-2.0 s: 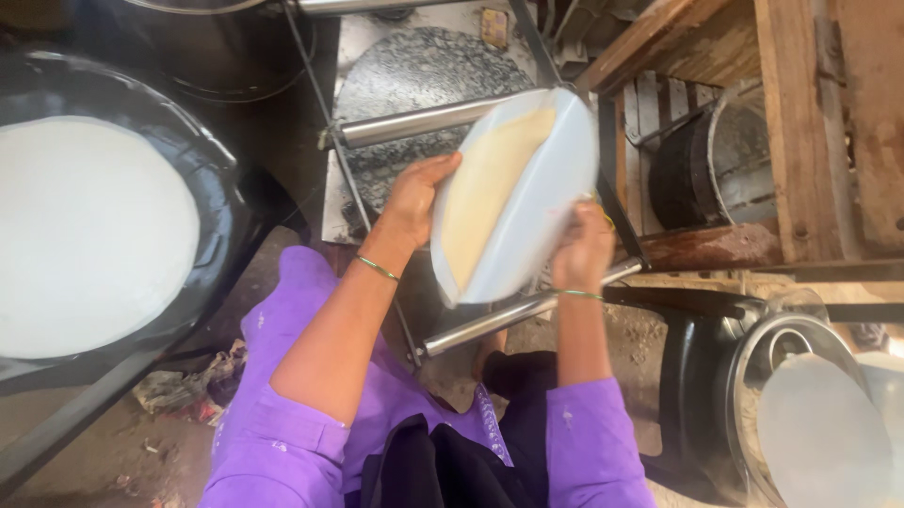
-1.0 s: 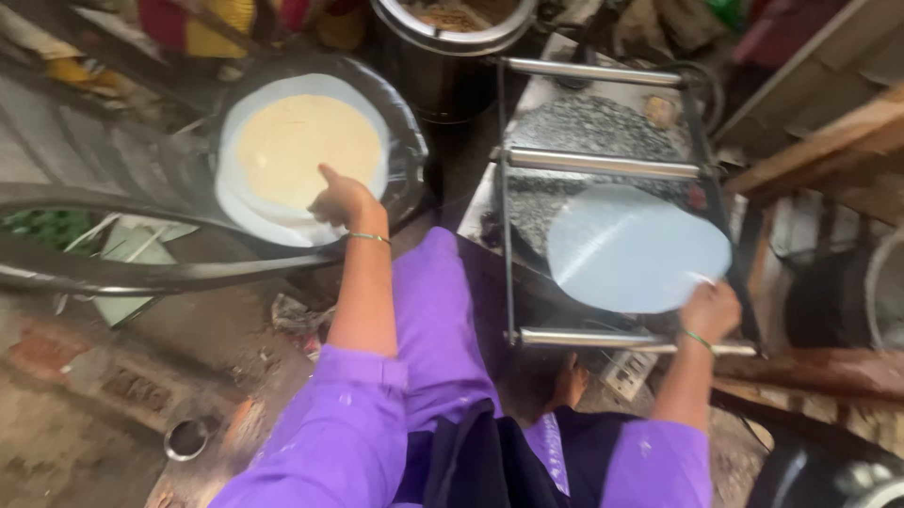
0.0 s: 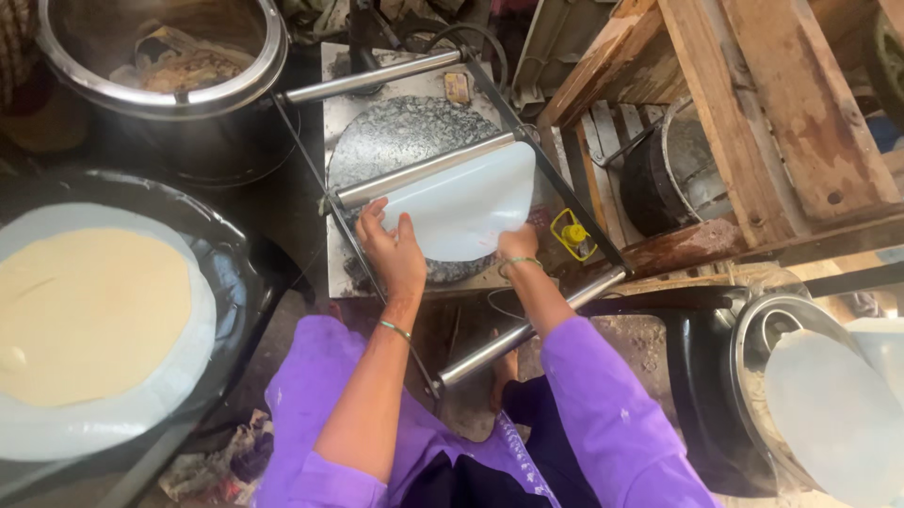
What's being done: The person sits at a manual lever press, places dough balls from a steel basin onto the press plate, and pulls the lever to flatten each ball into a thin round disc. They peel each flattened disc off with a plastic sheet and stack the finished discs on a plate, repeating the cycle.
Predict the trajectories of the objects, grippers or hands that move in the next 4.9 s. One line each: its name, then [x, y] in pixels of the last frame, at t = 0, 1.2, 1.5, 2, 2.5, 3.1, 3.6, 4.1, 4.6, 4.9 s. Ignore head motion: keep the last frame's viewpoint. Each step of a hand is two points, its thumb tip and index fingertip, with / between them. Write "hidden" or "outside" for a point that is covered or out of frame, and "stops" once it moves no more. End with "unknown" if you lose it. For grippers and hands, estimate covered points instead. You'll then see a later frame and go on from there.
round translucent plastic sheet: [459, 202] [405, 175] [414, 178] [460, 196] stops
round translucent plastic sheet: [836, 416] [836, 416] [836, 416] [836, 416] [822, 419] [653, 306] [483, 198] [470, 179] [372, 134] [343, 137]
left hand: [405, 218]/[384, 201] [427, 216]/[389, 207] [426, 220]/[392, 210] [399, 236]/[383, 225] [417, 243]/[405, 231] [579, 366]/[576, 293] [432, 249]/[432, 230] [424, 230]/[417, 218] [361, 206]/[355, 192] [341, 207]/[336, 200]
right hand: [500, 229]/[495, 221] [457, 217]/[459, 213] [475, 224]/[471, 216] [610, 288]/[613, 280] [734, 408]/[760, 409] [639, 307]/[632, 299] [776, 318]/[772, 327] [759, 326]/[765, 324] [550, 224]/[539, 213] [409, 206]/[417, 174]

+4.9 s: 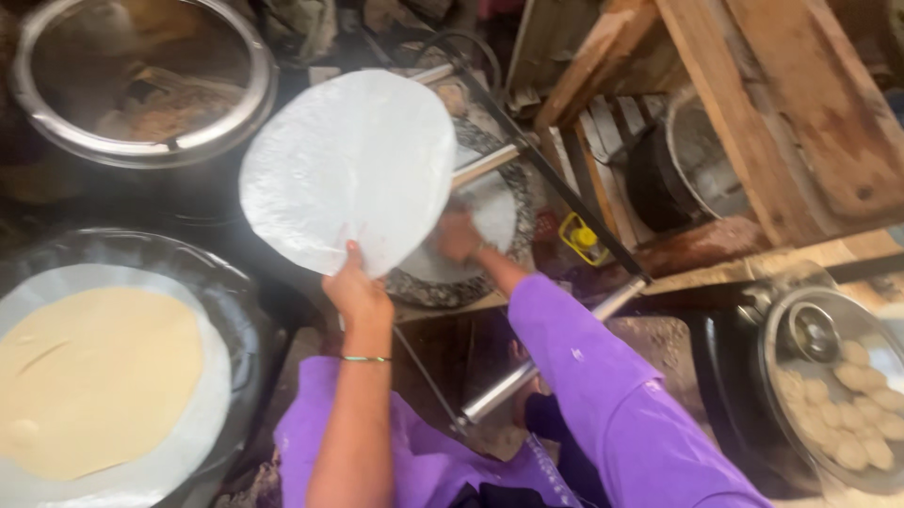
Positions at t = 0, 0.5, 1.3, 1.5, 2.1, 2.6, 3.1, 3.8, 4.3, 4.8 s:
round translucent plastic sheet: [349, 172] [375, 169] [530, 244] [527, 257] [510, 238] [445, 212] [435, 200] [349, 167] [353, 160] [366, 164]
dough ball: outside outside outside outside outside [860, 455] outside hidden hidden hidden
left hand: [351, 240]/[345, 233] [373, 236]/[369, 226] [441, 260]/[440, 260] [424, 259]/[428, 249] [411, 270]/[423, 259] [385, 258]/[377, 246] [390, 257]/[387, 241] [354, 237]/[349, 232] [363, 236]/[359, 226] [374, 234]/[369, 224]
right hand: [418, 229]/[423, 195] [398, 203]/[406, 172] [538, 275]/[504, 257] [614, 287]/[554, 261] [677, 289]/[604, 241] [816, 448]/[847, 447] outside [425, 232]/[440, 185] [403, 228]/[417, 188] [412, 215]/[411, 189]

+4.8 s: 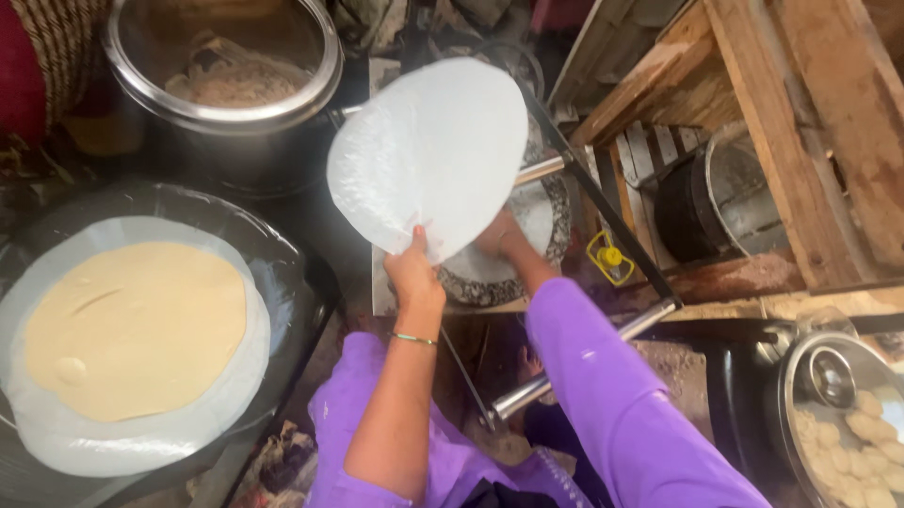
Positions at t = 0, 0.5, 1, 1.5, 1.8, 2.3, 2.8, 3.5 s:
round translucent plastic sheet: [428, 158] [431, 160] [431, 159] [436, 159] [472, 175] [540, 269] [487, 222] [480, 210]
left hand: [420, 226]/[415, 216] [421, 225]/[417, 215] [422, 221]/[418, 210] [425, 222]/[422, 210] [437, 220]/[431, 213] [486, 266]/[485, 262] [446, 231]/[442, 243] [448, 229]/[439, 243]
right hand: [457, 212]/[458, 187] [441, 237]/[446, 199] [443, 218]/[451, 183] [440, 238]/[445, 200] [589, 201]/[552, 210] [610, 300]/[610, 286] [545, 251]/[543, 234] [445, 227]/[466, 188]

